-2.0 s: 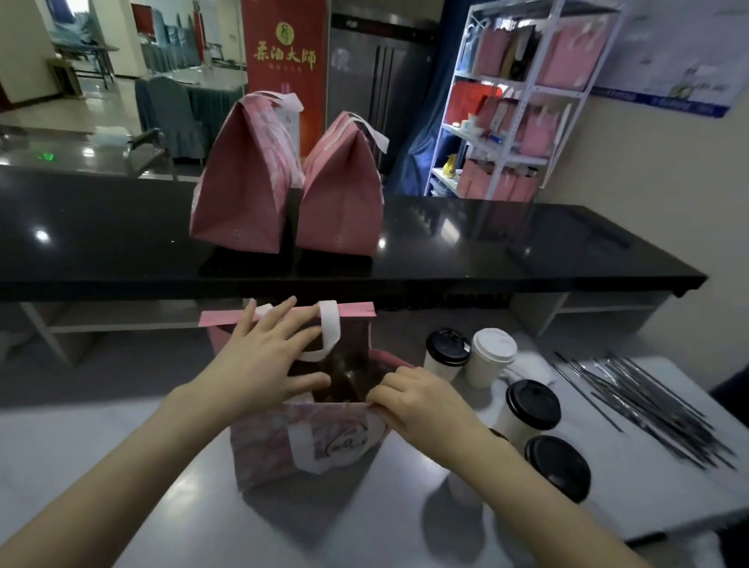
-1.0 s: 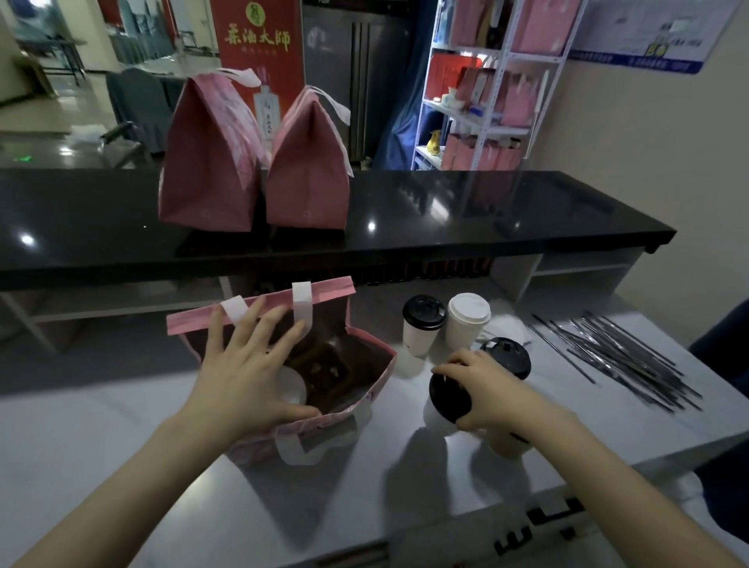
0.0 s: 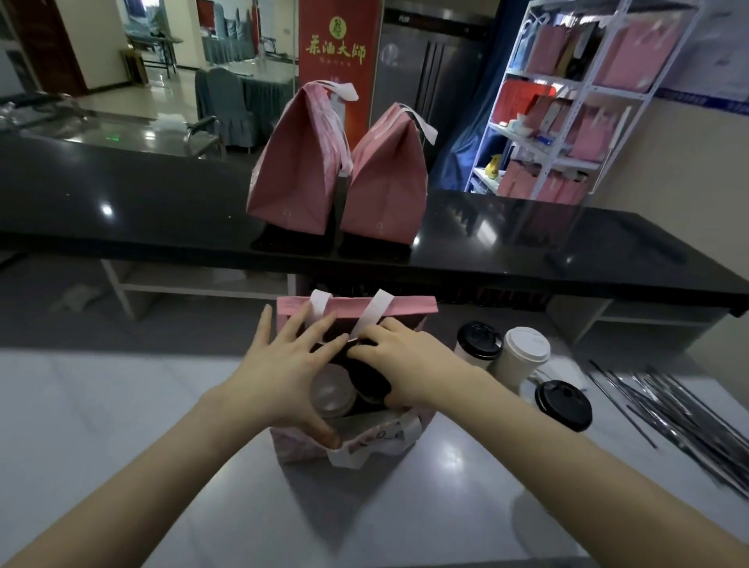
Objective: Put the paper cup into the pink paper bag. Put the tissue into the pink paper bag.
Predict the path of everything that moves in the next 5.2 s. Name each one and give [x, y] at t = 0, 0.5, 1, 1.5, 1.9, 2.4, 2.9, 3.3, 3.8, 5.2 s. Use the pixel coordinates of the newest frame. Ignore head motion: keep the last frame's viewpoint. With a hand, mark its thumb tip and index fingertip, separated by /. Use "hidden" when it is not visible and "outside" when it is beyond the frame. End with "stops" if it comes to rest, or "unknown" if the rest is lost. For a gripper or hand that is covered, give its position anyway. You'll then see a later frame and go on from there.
pink paper bag with white handles: [351, 392] [357, 392] [356, 395] [355, 392] [369, 389] [345, 360] [345, 360] [345, 360] [345, 360] [358, 385]
white paper cup with black lid: [369, 377] [367, 395] [361, 397] [378, 368] [378, 368] hidden hidden hidden hidden hidden
white tissue: [550, 375] [550, 375] [550, 375] [550, 375] [550, 375] [550, 375] [550, 375] [559, 363] [577, 356] [350, 354]
left hand: [340, 442]/[348, 324] [342, 429]/[341, 318] [345, 426]/[362, 319] [362, 364]/[356, 298] [361, 301]/[365, 280] [472, 300]/[468, 282] [585, 345]/[580, 340] [552, 347]/[548, 341] [574, 344]/[577, 336] [328, 373]/[330, 292]
right hand: [384, 388]/[346, 341] [379, 405]/[359, 362] [370, 410]/[365, 365] [395, 362]/[387, 340] [448, 312]/[433, 307] [532, 322]/[528, 322] [591, 360]/[585, 351] [564, 365]/[570, 358] [593, 360]/[598, 358] [364, 348]/[350, 338]

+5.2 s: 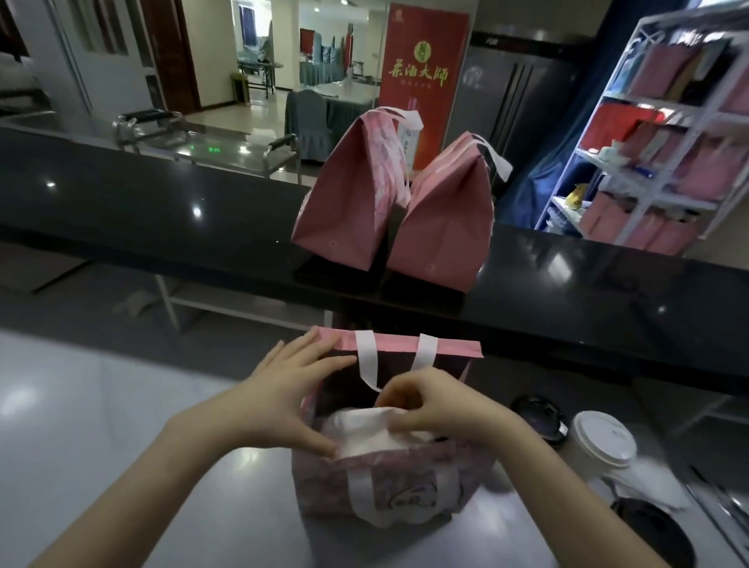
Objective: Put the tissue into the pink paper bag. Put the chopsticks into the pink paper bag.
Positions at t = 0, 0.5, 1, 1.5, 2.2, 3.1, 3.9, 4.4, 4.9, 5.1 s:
pink paper bag with white handles: [386, 439] [382, 442] [378, 424] [378, 424] [378, 424] [378, 424] [378, 424] [378, 424] [390, 435] [388, 432]
white tissue: [369, 430] [422, 419] hidden hidden hidden hidden hidden hidden hidden hidden
wrapped black chopsticks: hidden hidden hidden outside outside outside [545, 365] [367, 379] [381, 400] hidden
left hand: [339, 450]/[357, 348] [448, 364]/[452, 342] outside outside [736, 532]/[738, 528] outside [524, 375]/[534, 350] [358, 386]/[361, 369] [350, 432]/[349, 368] [345, 429]/[348, 374]
right hand: [388, 423]/[373, 405] [499, 394]/[488, 376] outside outside outside outside [603, 376]/[566, 362] [392, 398]/[374, 376] [425, 410]/[404, 393] [417, 414]/[403, 378]

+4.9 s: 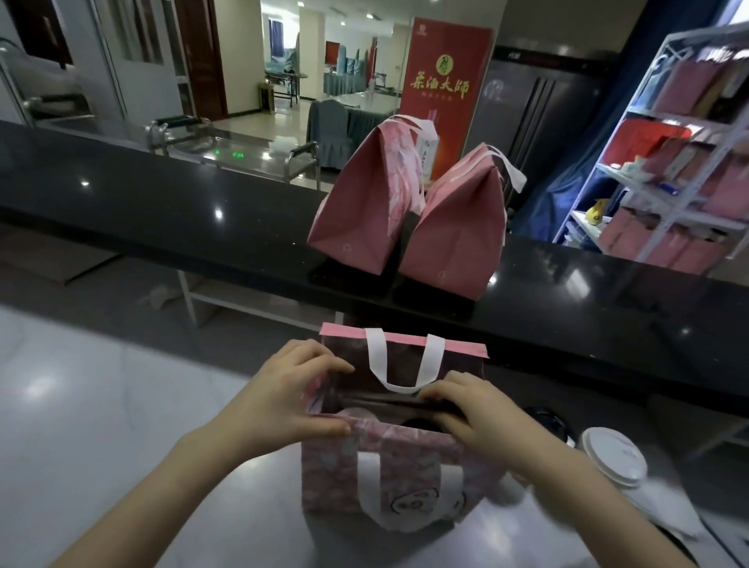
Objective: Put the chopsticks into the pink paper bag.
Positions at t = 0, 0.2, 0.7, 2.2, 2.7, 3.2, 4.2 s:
pink paper bag with white handles: [396, 439] [393, 437] [384, 423] [388, 427] [389, 431] stops
left hand: [354, 427]/[357, 367] [350, 425]/[356, 371] [360, 368]/[364, 311] [327, 358]/[335, 360] [324, 367]/[332, 370] [325, 368]/[331, 371] [350, 374]/[360, 364]
right hand: [430, 413]/[409, 395] [421, 416]/[409, 380] [432, 415]/[426, 334] [478, 378]/[469, 372] [487, 388]/[485, 382] [485, 380]/[476, 375] [480, 387]/[467, 379]

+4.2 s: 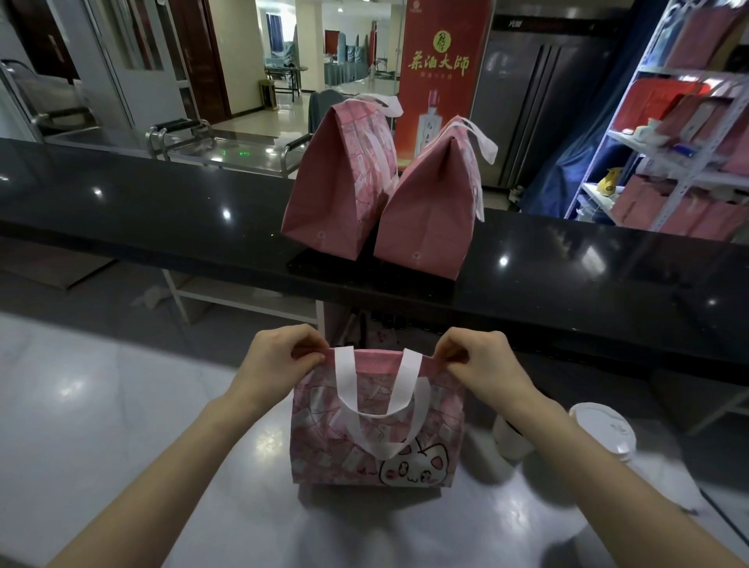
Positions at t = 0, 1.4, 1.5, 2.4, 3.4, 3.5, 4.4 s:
pink paper bag with white handles: [377, 418] [379, 430] [375, 432] [380, 427] [364, 429] [363, 423] [161, 319]
left hand: [319, 360]/[327, 350] [319, 377]/[322, 366] [300, 382]/[305, 371] [308, 419]/[297, 430] outside/[300, 474] outside/[299, 469] outside
right hand: [452, 366]/[436, 359] [431, 376]/[426, 360] [445, 376]/[437, 371] [428, 365]/[430, 330] outside/[395, 479] outside/[391, 477] [39, 445]/outside

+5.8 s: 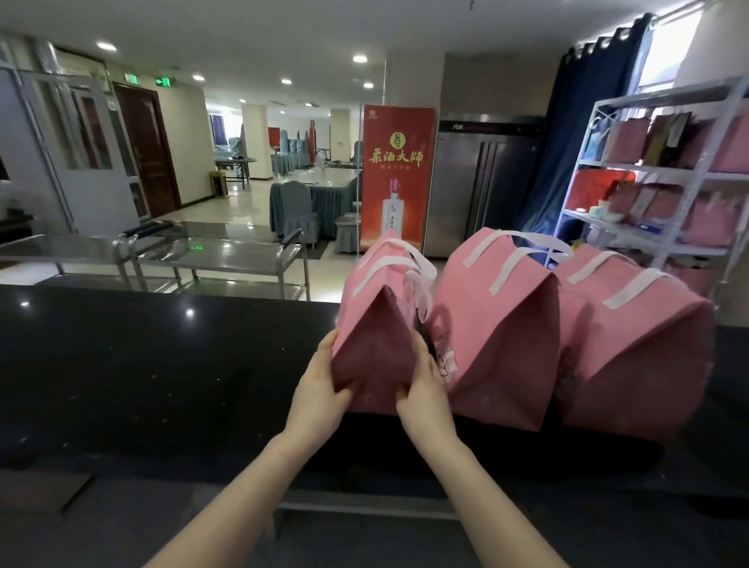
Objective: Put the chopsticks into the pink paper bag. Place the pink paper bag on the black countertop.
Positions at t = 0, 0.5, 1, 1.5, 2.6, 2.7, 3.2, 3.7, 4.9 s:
left hand: [354, 389]/[343, 329] [238, 444]/[243, 418] outside outside outside outside outside outside outside
right hand: [407, 392]/[410, 326] [349, 429]/[341, 374] outside outside outside outside outside outside outside

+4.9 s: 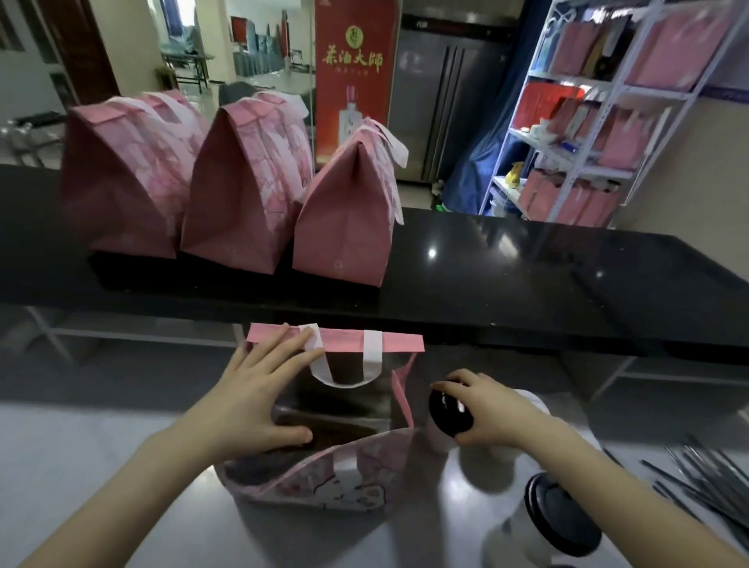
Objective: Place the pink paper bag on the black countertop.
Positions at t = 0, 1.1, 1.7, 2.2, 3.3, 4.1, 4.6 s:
pink paper bag with white handles: [328, 424] [281, 494] [284, 485] [280, 479] [311, 511] [319, 489] [362, 482]
white paper cup with black lid: [447, 418] [304, 454] [269, 460] [264, 465] [304, 492] [315, 479] hidden
left hand: [316, 429]/[321, 340] [264, 521]/[280, 379] [245, 538]/[264, 380] [242, 533]/[268, 371] [266, 533]/[305, 376] [310, 471]/[332, 366] [400, 463]/[411, 376]
right hand: [458, 436]/[432, 381] [294, 483]/[286, 395] [268, 488]/[253, 406] [266, 495]/[246, 420] [304, 520]/[276, 463] [320, 517]/[311, 463] [489, 485]/[470, 482]

